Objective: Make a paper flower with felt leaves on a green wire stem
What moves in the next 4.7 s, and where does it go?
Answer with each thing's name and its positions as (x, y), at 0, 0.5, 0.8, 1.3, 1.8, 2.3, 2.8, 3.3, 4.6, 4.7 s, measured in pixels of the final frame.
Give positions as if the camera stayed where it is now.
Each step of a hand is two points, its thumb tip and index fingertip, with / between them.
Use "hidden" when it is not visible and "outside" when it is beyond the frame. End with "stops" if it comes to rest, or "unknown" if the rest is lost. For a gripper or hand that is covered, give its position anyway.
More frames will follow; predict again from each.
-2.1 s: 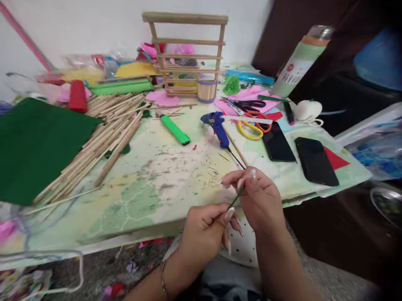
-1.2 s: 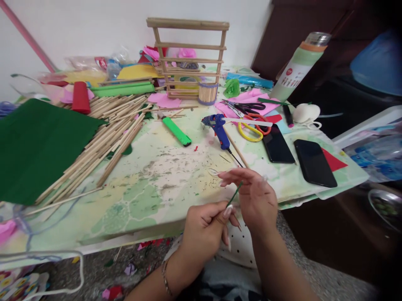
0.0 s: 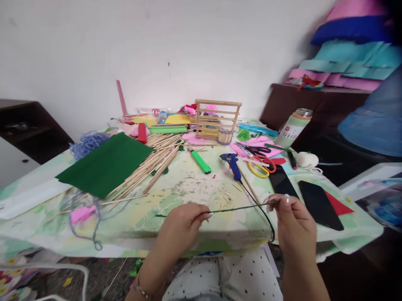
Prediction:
green wire stem: (220, 211) (222, 183) (204, 199) (199, 202) (197, 194) (195, 196) (198, 208) (199, 199) (194, 197) (192, 195)
left hand: (207, 213)/(212, 218) (194, 200)/(194, 210) (215, 193)/(218, 202) (208, 197)/(211, 208) (203, 198)/(204, 204) (200, 199)/(200, 205) (198, 194)/(198, 198) (176, 184)/(191, 183) (193, 191)/(192, 206) (190, 190)/(193, 204)
right hand: (283, 197)/(275, 203) (281, 208)/(274, 212) (252, 213)/(247, 215) (235, 217)/(236, 229) (218, 224)/(216, 232) (214, 227)/(214, 242) (209, 231)/(209, 242) (213, 225)/(208, 240) (207, 228)/(206, 240) (206, 227)/(204, 240)

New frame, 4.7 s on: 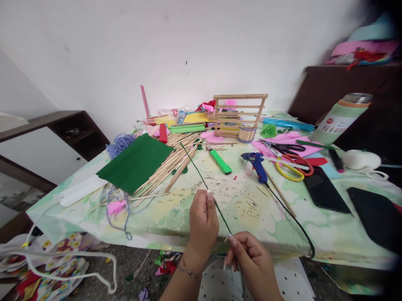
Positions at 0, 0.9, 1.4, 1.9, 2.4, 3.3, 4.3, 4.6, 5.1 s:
green wire stem: (214, 199) (261, 112) (294, 91) (297, 113) (295, 106) (283, 124) (284, 127) (284, 120) (270, 105)
left hand: (211, 193)/(214, 209) (277, 97)/(259, 127) (273, 107)/(276, 120) (266, 107)/(264, 119) (286, 119)/(284, 123) (280, 129)/(282, 132) (274, 135)/(280, 138) (276, 126)/(281, 127) (267, 116)/(270, 114)
right hand: (229, 236)/(227, 249) (278, 99)/(264, 106) (283, 92)/(276, 108) (301, 97)/(292, 117) (292, 96)/(279, 107) (278, 107)/(284, 121) (278, 110)/(290, 125) (292, 93)/(285, 114) (275, 117)/(261, 112)

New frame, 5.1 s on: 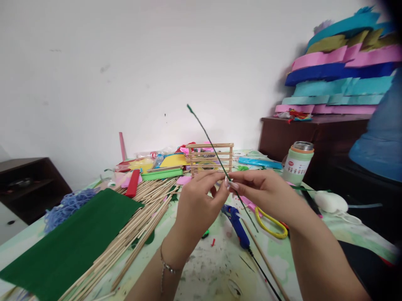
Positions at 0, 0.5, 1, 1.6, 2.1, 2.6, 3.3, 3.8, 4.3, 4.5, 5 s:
green wire stem: (224, 171) (225, 177) (225, 180) (226, 177) (222, 178) (221, 182) (225, 182) (270, 153) (260, 144) (253, 152) (210, 177)
left hand: (224, 182)/(228, 178) (221, 183)/(226, 181) (219, 188)/(226, 186) (218, 180)/(223, 180) (218, 182)/(222, 182) (217, 189)/(218, 192) (200, 192)/(200, 199) (134, 174)/(144, 167) (144, 162)/(156, 158) (152, 156)/(155, 157) (211, 166)/(210, 173)
right hand: (230, 185)/(217, 179) (235, 186)/(218, 181) (235, 190)/(217, 187) (233, 183)/(217, 176) (229, 184)/(216, 181) (228, 191)/(219, 200) (229, 190)/(224, 199) (267, 158)/(260, 153) (259, 159)/(260, 156) (256, 162)/(257, 160) (222, 188)/(220, 188)

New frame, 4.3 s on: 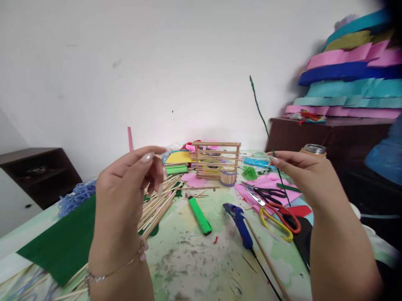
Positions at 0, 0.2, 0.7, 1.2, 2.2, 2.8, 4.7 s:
green wire stem: (270, 144) (262, 152) (217, 174) (214, 170) (219, 187) (254, 149) (211, 158)
left hand: (155, 156)/(167, 153) (163, 150)/(165, 151) (219, 164)/(217, 171) (219, 164)/(215, 170) (191, 166)/(197, 170) (178, 159)/(185, 161) (162, 158)/(170, 158)
right hand: (269, 159)/(269, 157) (265, 162)/(267, 161) (228, 186)/(226, 187) (231, 182)/(231, 185) (234, 182)/(236, 183) (248, 149)/(249, 155) (217, 168)/(218, 165)

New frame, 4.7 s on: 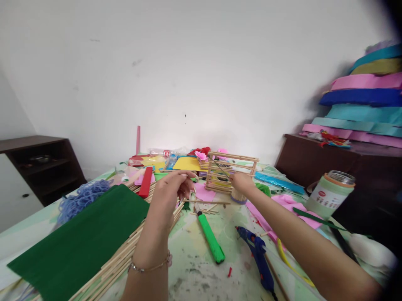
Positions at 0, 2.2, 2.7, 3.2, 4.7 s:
left hand: (187, 177)/(194, 177) (173, 176)/(179, 175) (182, 202)/(178, 197) unknown

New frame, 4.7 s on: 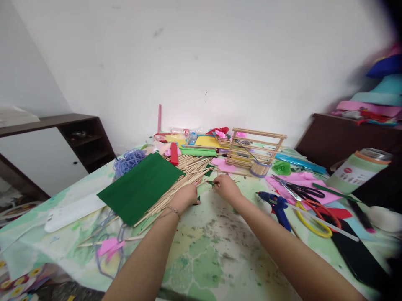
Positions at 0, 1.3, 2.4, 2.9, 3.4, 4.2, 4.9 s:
green wire stem: (249, 153) (250, 152) hidden (239, 214) (237, 229) (244, 232) (248, 234)
small green felt leaf: (210, 182) (232, 194) (230, 187) (231, 198) (227, 199) (236, 208) (240, 210)
small green felt leaf: (198, 199) (209, 200) stops
left hand: (201, 198)/(199, 193) (237, 195)/(230, 197) (234, 190)/(228, 191) (232, 200)/(226, 195) (231, 202)/(227, 198) (239, 209)/(233, 206) (244, 212)/(237, 209)
right hand: (210, 183)/(211, 179) (259, 153)/(260, 151) unknown

